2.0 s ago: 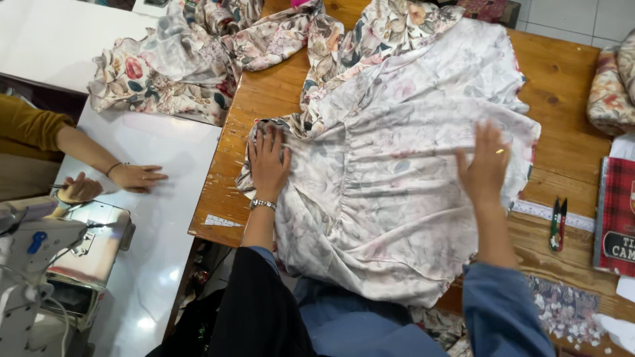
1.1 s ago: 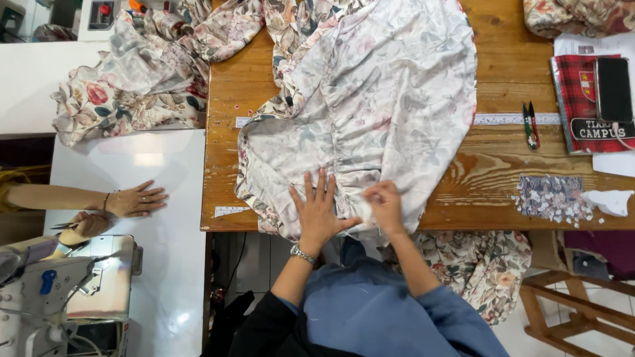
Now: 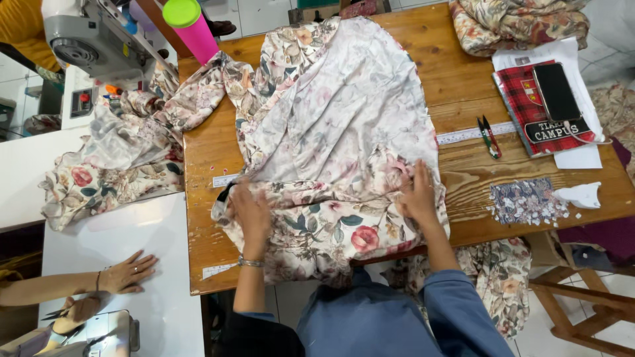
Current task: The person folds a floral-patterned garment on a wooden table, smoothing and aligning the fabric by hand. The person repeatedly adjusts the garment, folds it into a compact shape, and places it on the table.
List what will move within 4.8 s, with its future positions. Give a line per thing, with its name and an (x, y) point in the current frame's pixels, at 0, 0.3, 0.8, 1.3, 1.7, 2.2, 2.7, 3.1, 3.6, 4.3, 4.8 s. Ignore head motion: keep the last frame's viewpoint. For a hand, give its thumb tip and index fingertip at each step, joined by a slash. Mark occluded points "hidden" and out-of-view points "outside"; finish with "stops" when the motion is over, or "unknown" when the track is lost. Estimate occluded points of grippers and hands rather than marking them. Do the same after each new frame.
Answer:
floral long-sleeved shirt: (327, 159) (317, 147) (323, 140) (330, 157) (328, 154) (329, 146) (333, 135) (333, 137) (335, 141) (339, 154) (331, 163)
left hand: (251, 196)/(234, 186) (266, 217)/(245, 202) (264, 170)/(250, 156) (258, 212)/(252, 195) (228, 214)/(215, 205) (239, 185)/(229, 181) (262, 161)/(247, 150) (339, 221)/(326, 210) (313, 222)/(317, 219) (239, 231)/(240, 241) (246, 254)/(232, 249)
right hand: (416, 179)/(420, 164) (419, 207)/(444, 198) (465, 169)/(476, 164) (484, 219)/(487, 210) (420, 189)/(424, 187) (434, 131)/(432, 121) (419, 138)/(422, 122) (434, 173)/(446, 174) (454, 181)/(464, 173) (477, 221)/(477, 221) (466, 240)/(475, 234)

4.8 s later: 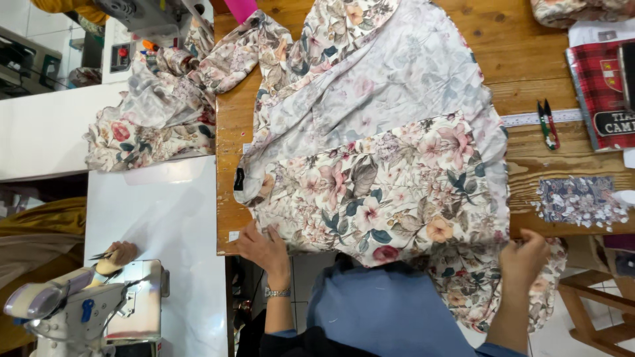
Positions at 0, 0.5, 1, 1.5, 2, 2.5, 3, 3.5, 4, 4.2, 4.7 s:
floral long-sleeved shirt: (367, 139) (367, 136) (369, 129) (354, 119) (365, 116) (371, 117) (369, 141) (368, 140) (375, 144) stops
left hand: (273, 226)/(260, 220) (302, 199)/(288, 178) (316, 176)/(299, 155) (284, 142)/(262, 134) (267, 135)/(258, 129) (258, 142)/(271, 124) (282, 177)/(266, 176) (275, 168)/(268, 171) (286, 175)/(277, 177) (287, 183)/(280, 184) (280, 184)/(275, 185)
right hand: (506, 234)/(518, 229) (484, 195)/(496, 180) (486, 174)/(498, 155) (420, 4)/outside (462, 113)/(457, 106) (495, 119)/(494, 115) (483, 178)/(495, 176) (487, 135)/(495, 135) (488, 150)/(496, 153) (490, 151)/(497, 143) (499, 144)/(502, 140)

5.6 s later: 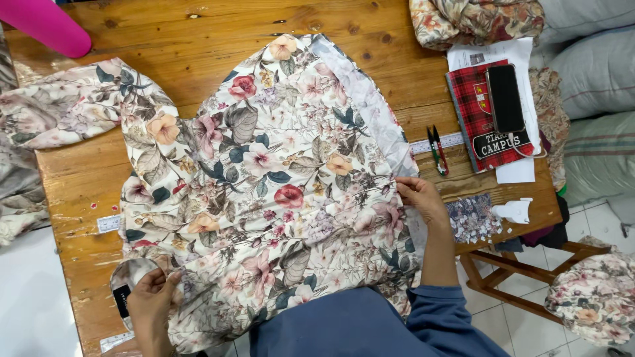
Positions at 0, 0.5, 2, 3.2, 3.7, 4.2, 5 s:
floral long-sleeved shirt: (278, 193) (279, 198) (253, 222) (263, 136) (272, 143) (276, 149) (270, 148)
left hand: (176, 274)/(169, 273) (189, 283)/(173, 267) (165, 174)/(165, 154) (193, 191)/(187, 164) (211, 240)/(189, 210) (182, 246)/(142, 233) (297, 266)/(295, 261)
right hand: (398, 185)/(395, 181) (391, 185)/(396, 177) (315, 148)/(320, 133) (424, 103)/(435, 81) (459, 84)/(459, 86) (385, 182)/(393, 162) (305, 260)/(305, 254)

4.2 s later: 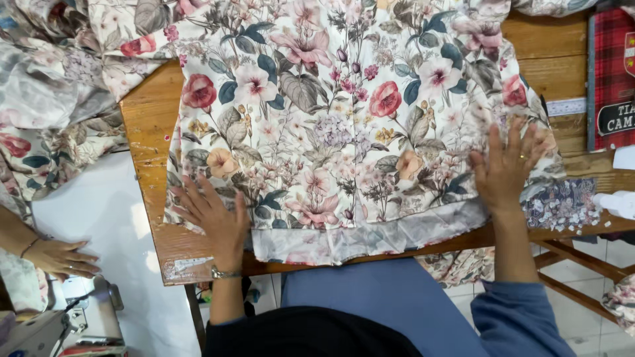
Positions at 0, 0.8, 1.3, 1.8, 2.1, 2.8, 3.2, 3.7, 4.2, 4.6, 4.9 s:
floral long-sleeved shirt: (352, 109) (346, 107) (351, 105) (350, 104) (347, 108) (342, 107) (348, 103) (348, 106) (334, 111) (327, 106) (327, 118)
left hand: (249, 197)/(215, 179) (357, 235)/(356, 230) (187, 193)/(172, 195) (196, 220)/(186, 218) (233, 234)/(232, 226) (205, 238)/(200, 227) (193, 246)/(194, 234) (208, 241)/(206, 232) (216, 252)/(216, 246) (207, 251)/(228, 248) (214, 240)/(198, 226)
right hand: (467, 160)/(483, 138) (364, 230)/(366, 224) (359, 218)/(372, 218) (364, 216)/(375, 217) (367, 216)/(378, 216) (384, 210)/(391, 212) (371, 223)/(377, 220) (342, 262)/(341, 256) (266, 191)/(267, 189) (171, 85)/(185, 80) (251, 151)/(250, 143)

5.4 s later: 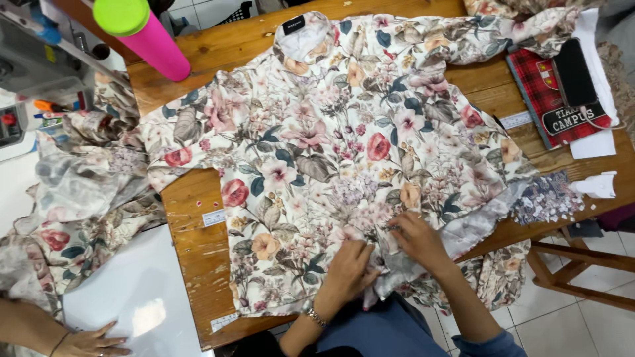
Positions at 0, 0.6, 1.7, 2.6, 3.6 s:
left hand: (370, 269)/(365, 245) (383, 261)/(382, 256) (310, 109)/(315, 90) (309, 65)/(304, 62) (362, 123)/(337, 99)
right hand: (395, 232)/(396, 224) (397, 257)/(395, 247) (396, 268)/(396, 263) (399, 268)/(396, 262) (448, 62)/(461, 42)

